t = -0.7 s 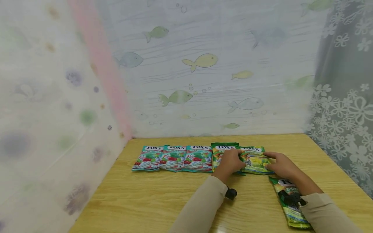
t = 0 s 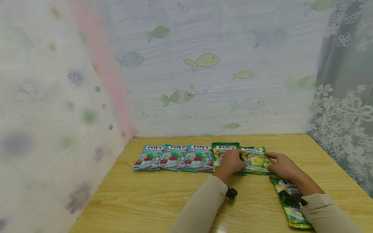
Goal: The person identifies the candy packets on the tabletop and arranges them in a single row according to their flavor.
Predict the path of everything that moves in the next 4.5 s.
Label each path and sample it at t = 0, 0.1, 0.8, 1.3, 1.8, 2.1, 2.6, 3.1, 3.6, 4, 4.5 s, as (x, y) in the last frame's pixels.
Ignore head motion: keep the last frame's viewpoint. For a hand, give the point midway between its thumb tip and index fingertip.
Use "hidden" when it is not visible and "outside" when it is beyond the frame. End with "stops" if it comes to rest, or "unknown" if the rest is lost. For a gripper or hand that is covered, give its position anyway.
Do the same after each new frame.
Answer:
green and yellow Fox's candy packet: (296, 203) (296, 203) (296, 203) (296, 203) (296, 203) (296, 203) (296, 203) (296, 203) (304, 205) (305, 205) (305, 200)
left hand: (244, 158) (244, 158) (243, 158) (244, 158) (250, 162) (258, 167) (273, 186) (282, 206) (290, 210) (294, 208) (294, 205)
right hand: (263, 160) (263, 160) (264, 160) (265, 161) (277, 161) (288, 165) (300, 174) (306, 182) (311, 191) (312, 192) (314, 189)

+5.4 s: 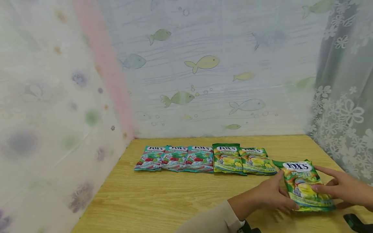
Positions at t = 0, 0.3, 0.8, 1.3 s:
green and yellow Fox's candy packet: (304, 186) (302, 180) (298, 168) hidden
left hand: (292, 185) (287, 180) (284, 169) unknown
right hand: (313, 177) (311, 171) (308, 161) unknown

